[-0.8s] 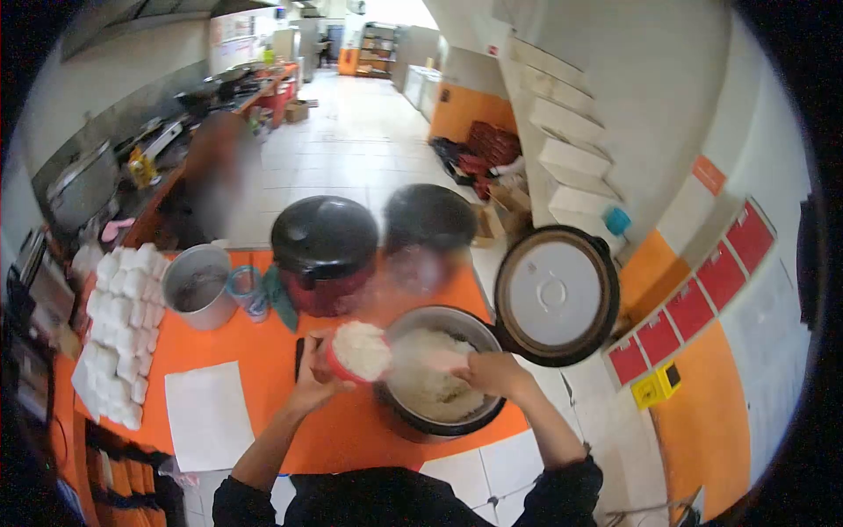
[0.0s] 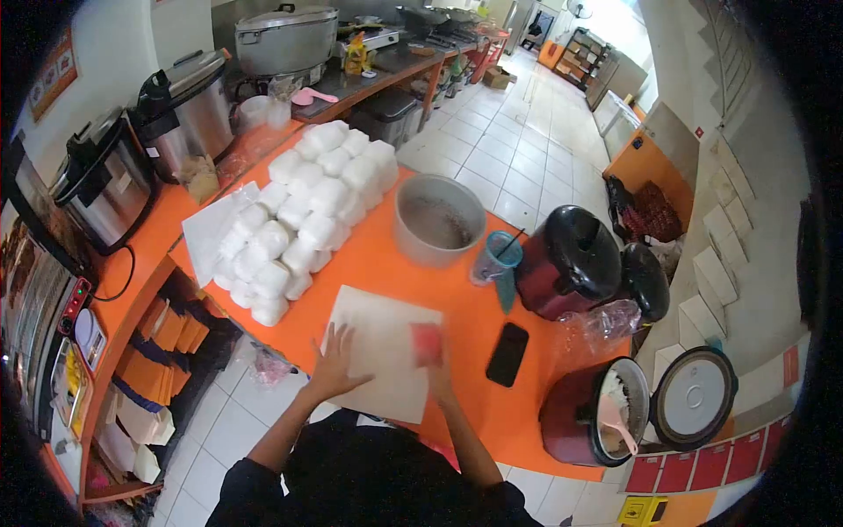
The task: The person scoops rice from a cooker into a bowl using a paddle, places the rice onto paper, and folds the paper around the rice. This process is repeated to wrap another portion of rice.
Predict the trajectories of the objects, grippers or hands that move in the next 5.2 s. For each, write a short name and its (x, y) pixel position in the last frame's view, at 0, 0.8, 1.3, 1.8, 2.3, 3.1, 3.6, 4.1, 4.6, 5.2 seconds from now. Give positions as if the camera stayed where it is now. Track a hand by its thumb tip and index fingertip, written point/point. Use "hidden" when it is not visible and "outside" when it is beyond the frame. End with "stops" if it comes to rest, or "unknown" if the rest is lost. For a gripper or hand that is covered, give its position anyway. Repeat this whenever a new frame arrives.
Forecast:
small red bowl: (427, 344) (381, 353) (467, 415) stops
white wrapping paper sheet: (381, 353) (381, 353) (389, 356) (387, 359) (385, 364) (382, 365) (384, 361) (392, 367) (391, 358) (393, 355)
left hand: (374, 382)/(351, 330) (362, 385)/(353, 330) (325, 386)/(330, 382) (334, 365)/(340, 351) (345, 333)/(344, 316) (368, 376)/(386, 355) (375, 361)/(388, 349) (381, 374)/(402, 361) (401, 371)/(401, 340) (390, 369)/(404, 337)
right hand: (417, 352)/(422, 332) (374, 369)/(373, 343) (453, 422)/(489, 406) (416, 412)/(416, 404) (428, 381)/(432, 380) (410, 334)/(414, 328) (380, 381)/(385, 364) (413, 380)/(419, 371) (397, 381)/(399, 376) (403, 379)/(399, 370)

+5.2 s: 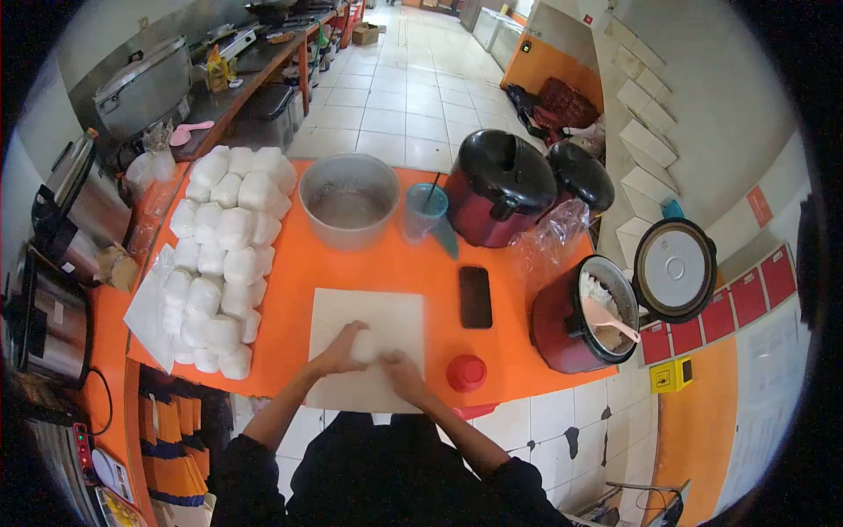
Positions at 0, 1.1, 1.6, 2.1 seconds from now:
left hand: (370, 365)/(367, 328) (375, 368)/(374, 357) (375, 355)/(358, 322) (377, 346)/(346, 341)

